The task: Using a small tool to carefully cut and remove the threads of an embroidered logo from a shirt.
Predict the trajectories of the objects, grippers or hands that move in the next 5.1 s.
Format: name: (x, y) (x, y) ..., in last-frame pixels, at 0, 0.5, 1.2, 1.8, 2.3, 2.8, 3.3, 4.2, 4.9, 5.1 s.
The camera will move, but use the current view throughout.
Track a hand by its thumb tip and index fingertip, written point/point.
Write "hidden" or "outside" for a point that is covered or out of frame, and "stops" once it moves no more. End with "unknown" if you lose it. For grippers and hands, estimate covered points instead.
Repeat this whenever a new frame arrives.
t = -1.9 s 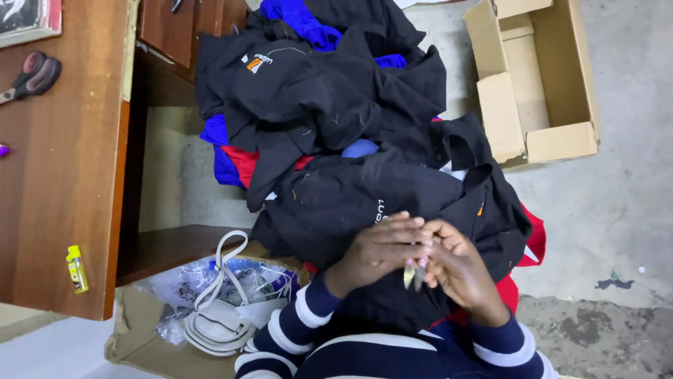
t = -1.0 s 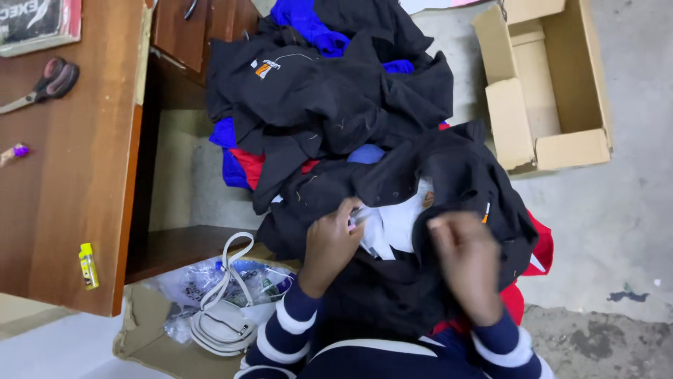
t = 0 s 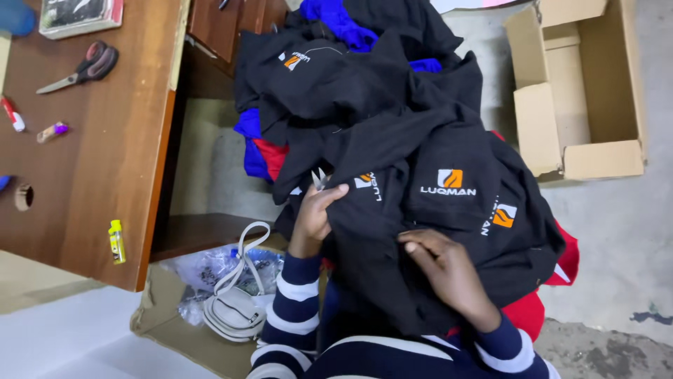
small thread snips: (320, 182) (323, 188) (328, 219) hidden hidden (350, 141) (251, 119) (374, 248) (408, 279) (370, 246)
black polo shirt with logo: (394, 216) (392, 210) (402, 208) (391, 220) (437, 238) (436, 230) (428, 245) hidden hidden hidden
black polo shirt with logo: (347, 89) (347, 89) (347, 89) (347, 89) (347, 89) (333, 92) (346, 125) (433, 184) (438, 183) (447, 183)
left hand: (346, 192)/(345, 177) (338, 208)/(336, 191) (350, 239)/(341, 220) (408, 221)/(394, 237) (508, 270)/(478, 267) (354, 150)/(342, 122) (255, 117)/(245, 133) (378, 256)/(378, 221) (426, 301)/(431, 259) (383, 267)/(388, 226)
right hand: (409, 251)/(400, 247) (432, 233)/(462, 198) (490, 181)/(499, 187) (420, 272)/(413, 256) (567, 251)/(601, 248) (497, 208)/(504, 196) (445, 264)/(427, 262) (602, 241)/(579, 214) (546, 219)/(539, 205) (554, 258)/(553, 282)

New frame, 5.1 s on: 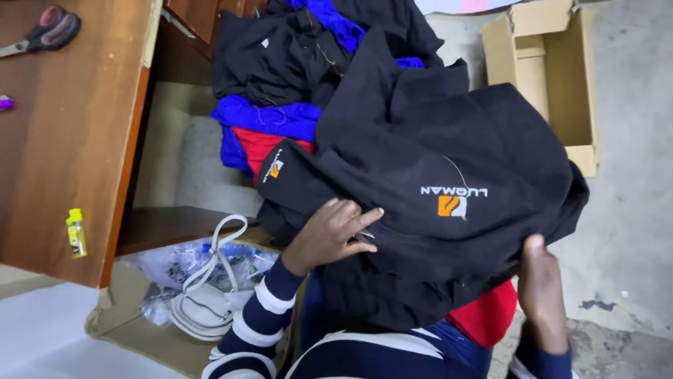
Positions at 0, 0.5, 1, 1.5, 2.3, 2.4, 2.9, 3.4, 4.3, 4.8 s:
small thread snips: (364, 236) (378, 223) (392, 210) (406, 196) (452, 208) (451, 208) (450, 230) (425, 317) (432, 250) (437, 249)
black polo shirt with logo: (442, 174) (446, 187) (440, 178) (438, 174) (452, 173) (451, 173) (454, 167) (445, 181) (447, 188) (447, 188)
left hand: (376, 256)/(383, 216) (427, 376)/(404, 348) (423, 280)/(440, 280) (409, 215)/(413, 186) (450, 224)/(463, 205) (450, 223)/(462, 205) (445, 242)/(453, 219) (425, 313)/(411, 308) (435, 265)/(430, 239) (442, 266)/(436, 240)
right hand: (537, 246)/(535, 269) (499, 264)/(458, 266) (448, 244)/(451, 231) (512, 224)/(534, 209) (477, 224)/(477, 228) (477, 224)/(475, 228) (563, 243)/(548, 247) (472, 246)/(469, 222) (453, 262)/(460, 248) (469, 252)/(472, 234)

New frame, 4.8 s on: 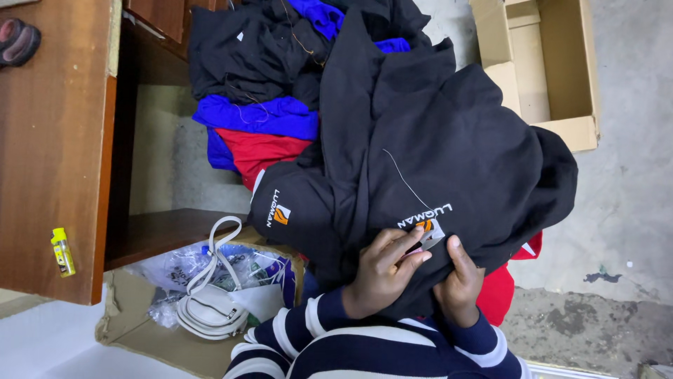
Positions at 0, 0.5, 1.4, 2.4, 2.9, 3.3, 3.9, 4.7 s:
small thread snips: (423, 244) (424, 242) (419, 238) (419, 228) (417, 222) (420, 220) (416, 216) (412, 209)
left hand: (429, 260)/(421, 235) (427, 256)/(429, 239) (420, 252)/(416, 231) (421, 241)/(425, 222) (409, 234)/(415, 217) (411, 227)/(418, 213) stops

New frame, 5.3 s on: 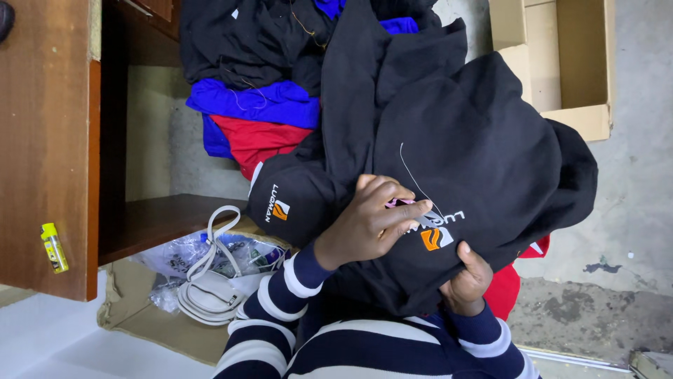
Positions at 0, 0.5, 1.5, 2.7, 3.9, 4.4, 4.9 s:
left hand: (419, 230)/(430, 215) (418, 227)/(430, 212) (417, 227)/(433, 210) (422, 224)/(434, 213) (425, 222)/(436, 213) (430, 226)/(442, 209) (430, 226)/(443, 208)

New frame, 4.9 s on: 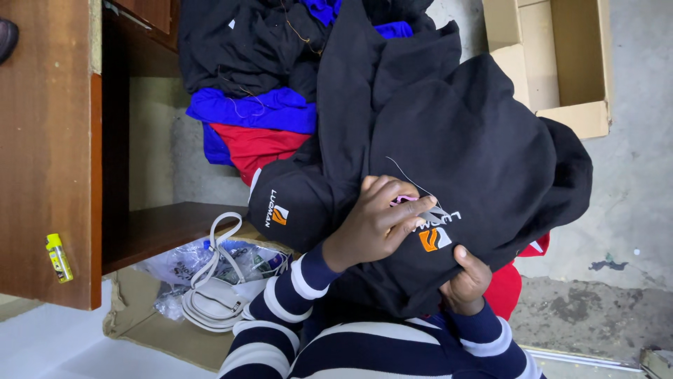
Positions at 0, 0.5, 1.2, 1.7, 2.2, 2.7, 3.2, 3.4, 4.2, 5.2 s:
small thread snips: (427, 211) (428, 211) (430, 212) (429, 211) (435, 214) (429, 214) (430, 211) (434, 212) (408, 214) (407, 214)
left hand: (424, 227)/(437, 209) (424, 229)/(438, 210) (425, 229)/(439, 212) (425, 230)/(441, 212) (430, 230)/(444, 210) (433, 233)/(438, 211) (432, 227)/(438, 212) (432, 225)/(438, 207) (412, 233)/(418, 215) (410, 231)/(418, 214)
right hand: (457, 252)/(467, 218) (458, 253)/(467, 218) (455, 251)/(466, 216) (455, 252)/(465, 217) (449, 251)/(462, 215) (452, 253)/(466, 217) (454, 254)/(465, 220) (462, 252)/(467, 221) (471, 245)/(454, 230) (475, 246)/(456, 233)

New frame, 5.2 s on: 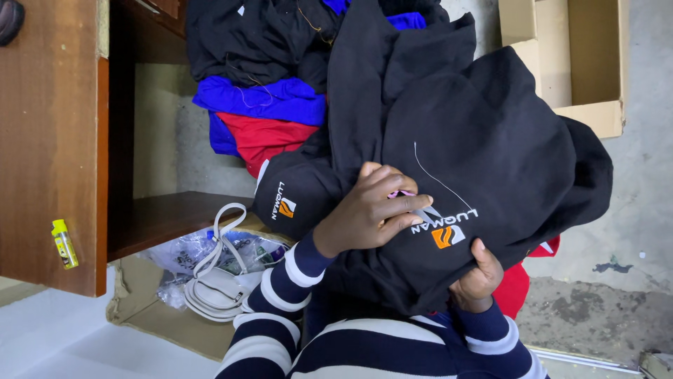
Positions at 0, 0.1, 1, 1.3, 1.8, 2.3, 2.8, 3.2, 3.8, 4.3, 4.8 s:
small thread snips: (421, 208) (421, 208) (430, 216) (424, 224) (432, 223) (432, 220) (433, 219) (434, 221) (435, 220) (438, 220) (443, 221)
left hand: (424, 226)/(432, 209) (423, 226)/(431, 208) (429, 225)/(434, 213) (430, 241)/(438, 223) (433, 239)/(441, 225) (431, 234)/(435, 222) (433, 233)/(437, 220) (434, 235)/(442, 219) (435, 231)/(441, 219) (440, 235)/(444, 220) (443, 237)/(450, 218)
right hand: (487, 244)/(469, 230) (486, 244)/(470, 228) (486, 245)/(471, 232) (482, 242)/(473, 225) (480, 245)/(477, 221) (474, 247)/(483, 220) (477, 247)/(484, 220) (476, 248)/(482, 221) (475, 249)/(481, 219) (475, 247)/(489, 219) (468, 247)/(484, 224)

